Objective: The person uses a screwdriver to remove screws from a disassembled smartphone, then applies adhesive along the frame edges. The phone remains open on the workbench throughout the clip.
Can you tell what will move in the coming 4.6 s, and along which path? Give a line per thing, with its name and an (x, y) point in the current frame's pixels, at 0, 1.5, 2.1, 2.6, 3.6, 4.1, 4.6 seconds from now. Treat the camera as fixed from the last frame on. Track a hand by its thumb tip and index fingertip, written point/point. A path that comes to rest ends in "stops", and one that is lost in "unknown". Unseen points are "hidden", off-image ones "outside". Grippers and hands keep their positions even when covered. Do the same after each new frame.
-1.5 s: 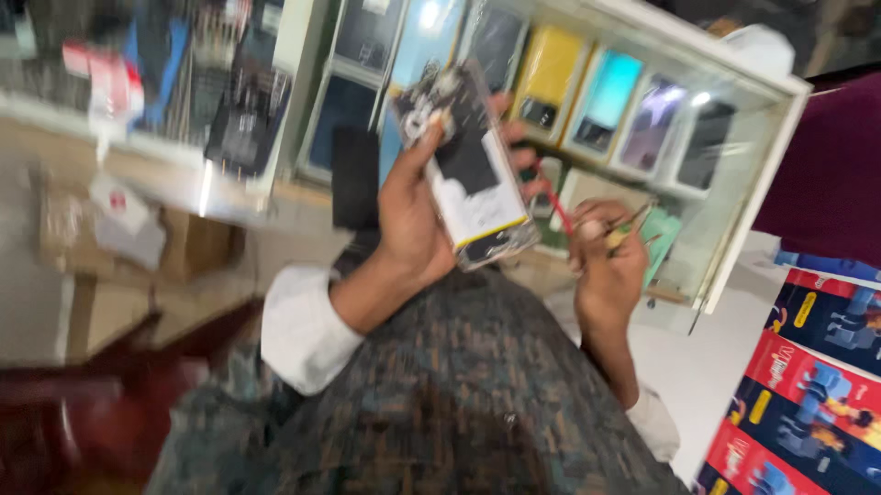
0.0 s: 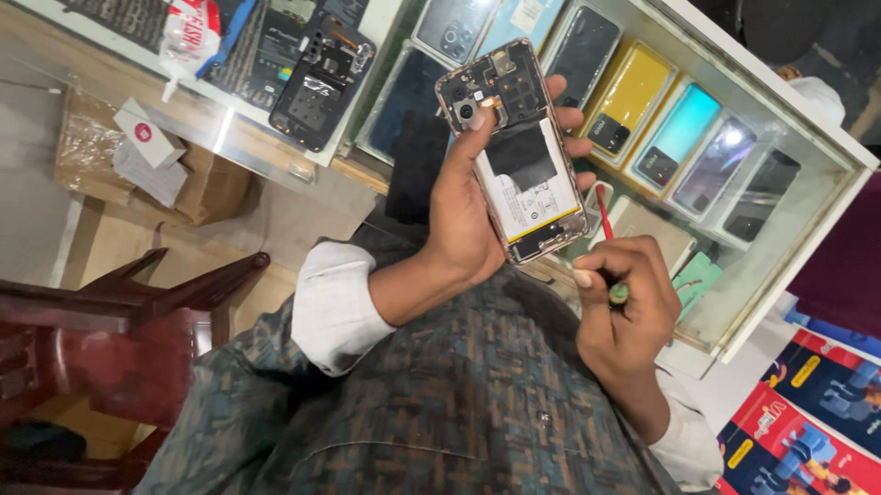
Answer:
opened smartphone with exposed battery: (511, 151) (479, 166) (427, 150) (443, 124) (501, 266) (514, 266) (522, 271)
green-handled screwdriver: (618, 292) (556, 246) (528, 208) (587, 165) (650, 173) (628, 204) (629, 274)
left hand: (478, 115)/(552, 93) (473, 158)/(499, 99) (394, 136)/(434, 71) (234, 129)/(383, 61) (472, 134)/(569, 195) (464, 161)/(547, 194) (481, 168)/(561, 205)
right hand: (576, 259)/(588, 261) (504, 256)/(514, 245) (465, 241)/(525, 166) (546, 154)/(559, 108) (691, 164)/(648, 147) (638, 209)/(636, 200) (620, 282)/(646, 272)

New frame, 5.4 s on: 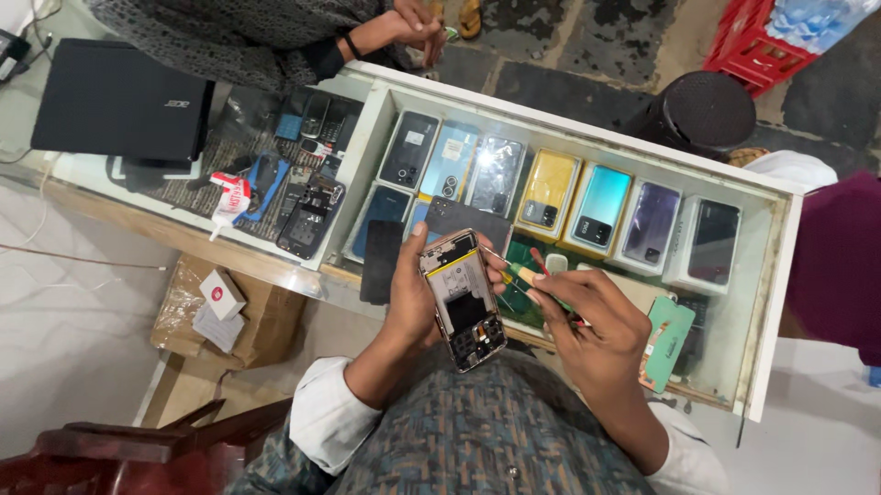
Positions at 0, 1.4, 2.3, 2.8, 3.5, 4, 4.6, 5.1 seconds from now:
opened smartphone with exposed battery: (463, 300) (460, 300) (476, 313) (489, 301) (492, 306) (470, 318) (489, 329) (411, 289)
green-handled screwdriver: (540, 286) (534, 296) (538, 326) (554, 311) (555, 315) (594, 390) (575, 296) (564, 246)
left hand: (417, 222)/(486, 244) (450, 261)/(483, 270) (479, 296)/(488, 303) (494, 285)/(503, 292) (498, 293)/(502, 295) (469, 288)/(491, 279) (483, 302)/(518, 293) (369, 236)/(413, 221)
right hand: (535, 294)/(542, 277) (518, 296)/(535, 283) (535, 319)/(538, 316) (545, 308)/(549, 302) (545, 313)/(550, 302) (587, 399)/(643, 350) outside (562, 255)/(564, 219)

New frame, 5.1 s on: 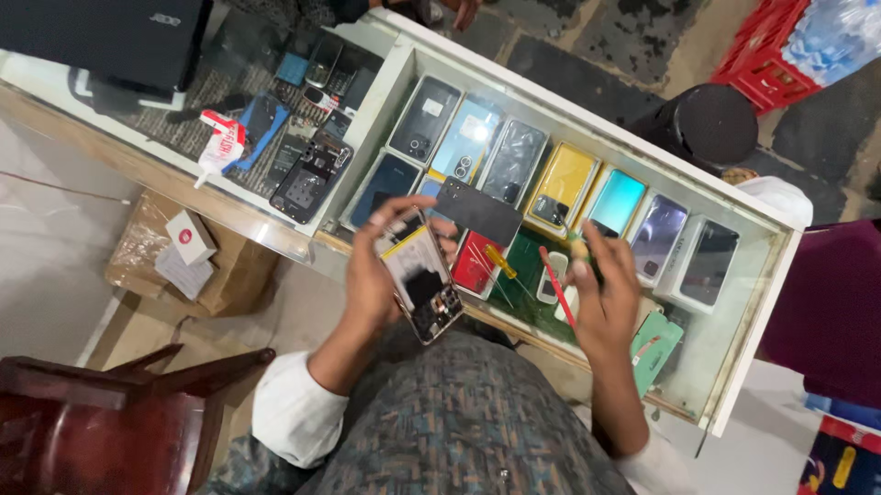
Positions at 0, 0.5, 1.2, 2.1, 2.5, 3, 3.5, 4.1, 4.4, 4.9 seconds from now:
opened smartphone with exposed battery: (418, 275) (409, 279) (380, 256) (401, 261) (416, 266) (416, 264) (411, 270) (409, 263) (414, 253) (410, 244)
green-handled screwdriver: (581, 253) (496, 202) (461, 199) (517, 228) (556, 248) (528, 243) (493, 262) (528, 233) stops
left hand: (381, 213)/(429, 204) (380, 198)/(433, 199) (361, 180)/(410, 185) (401, 174)/(454, 194) (425, 176)/(478, 201) (422, 173)/(473, 205) (417, 184)/(469, 216) (418, 166)/(468, 214) (417, 158)/(474, 201) (404, 163)/(457, 192)
right hand: (577, 262)/(586, 225) (480, 202)/(484, 191) (470, 195)/(465, 178) (525, 200)/(524, 201) (528, 225)/(527, 228) (490, 224)/(494, 227) (472, 229)/(483, 222) (485, 229)/(494, 221) (492, 221)/(496, 221) (525, 239)/(534, 224)

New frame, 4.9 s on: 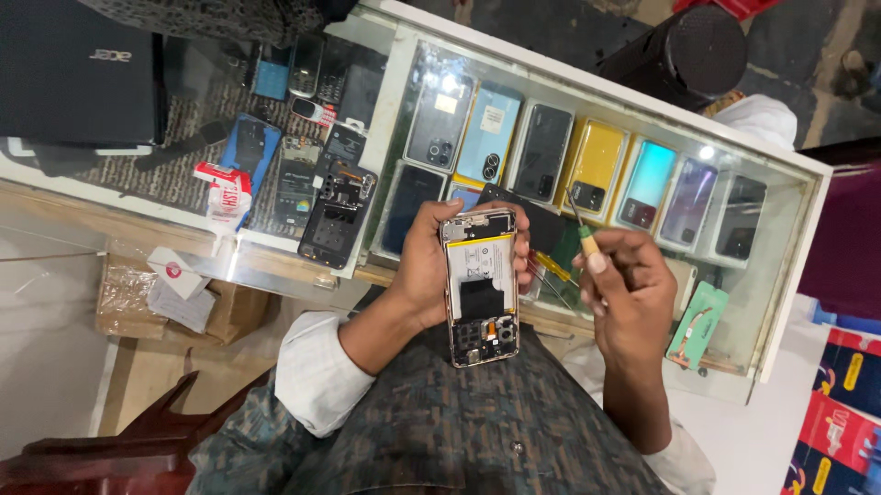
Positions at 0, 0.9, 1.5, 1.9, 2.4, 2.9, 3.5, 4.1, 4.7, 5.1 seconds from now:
opened smartphone with exposed battery: (480, 287) (468, 284) (472, 278) (472, 274) (468, 265) (470, 261) (475, 269) (497, 270) (494, 311) (503, 358)
green-handled screwdriver: (591, 249) (568, 276) (558, 273) (556, 267) (550, 258) (550, 261) (549, 268) (566, 265) (629, 220) (605, 222)
left hand: (456, 198)/(521, 221) (444, 211)/(505, 221) (468, 236)/(504, 234) (467, 236)/(501, 234) (464, 227)/(495, 228) (469, 233)/(495, 232) (471, 243)/(498, 243) (491, 243)/(512, 238) (447, 234)/(503, 222) (436, 284)/(508, 267)
right hand: (595, 256)/(599, 236) (562, 278)/(579, 264) (560, 279)/(574, 270) (549, 267)/(570, 264) (539, 257)/(555, 251) (543, 257)/(557, 252) (546, 262)/(557, 256) (555, 267)/(566, 243) (626, 237)/(625, 207) (584, 219)/(584, 216)

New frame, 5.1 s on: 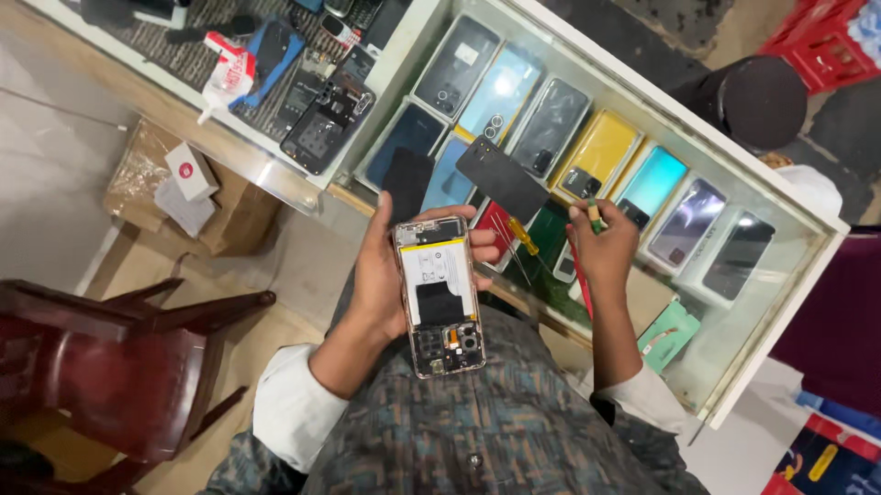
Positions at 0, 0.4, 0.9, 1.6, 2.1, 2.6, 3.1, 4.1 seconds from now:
opened smartphone with exposed battery: (439, 296) (431, 295) (431, 302) (432, 302) (446, 295) (501, 298) (500, 289) (460, 287)
green-handled screwdriver: (595, 217) (519, 168) (505, 156) (530, 163) (578, 186) (642, 211) (597, 251) (560, 253)
left hand: (393, 200)/(471, 210) (404, 227)/(450, 214) (408, 235)/(453, 221) (409, 233)/(455, 219) (440, 232)/(486, 215) (507, 250)/(532, 220) (520, 243)/(522, 238) (467, 212)/(478, 219)
right hand: (574, 209)/(576, 207) (503, 161)/(510, 151) (487, 144)/(496, 137) (510, 150)/(519, 144) (547, 183)/(551, 178) (600, 215)/(613, 206) (547, 247)/(560, 238) (558, 262)/(570, 242)

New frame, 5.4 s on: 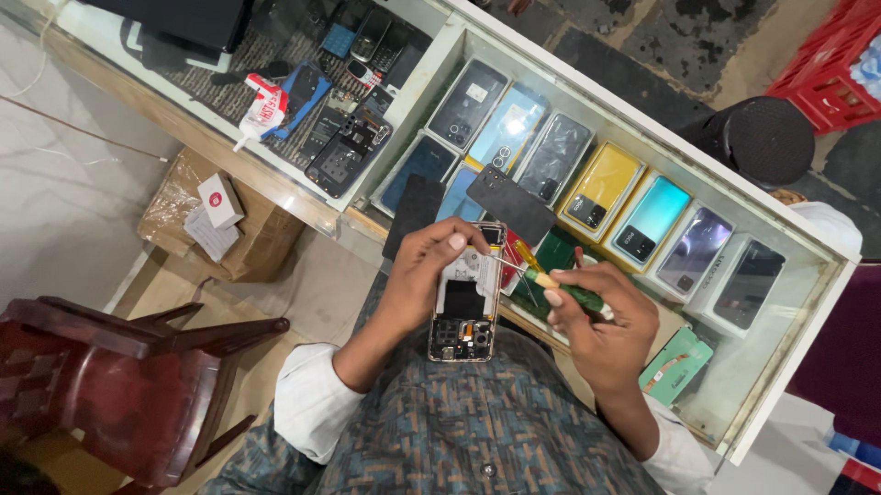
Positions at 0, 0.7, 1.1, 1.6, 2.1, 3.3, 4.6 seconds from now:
opened smartphone with exposed battery: (467, 292) (483, 289) (479, 279) (480, 279) (481, 277) (485, 275) (483, 263)
green-handled screwdriver: (557, 286) (574, 295) (558, 297) (545, 294) (545, 293) (552, 285) (547, 283)
left hand: (464, 238)/(483, 252) (488, 247)/(506, 244) (489, 244)/(500, 235) (487, 247)/(496, 240) (489, 250)/(496, 241) (491, 258)/(490, 249) (486, 254)/(488, 244)
right hand: (551, 289)/(559, 273) (574, 296)/(581, 283) (548, 300)/(565, 283) (534, 297)/(549, 279) (535, 297)/(545, 280) (541, 288)/(555, 277) (543, 272)/(551, 269)

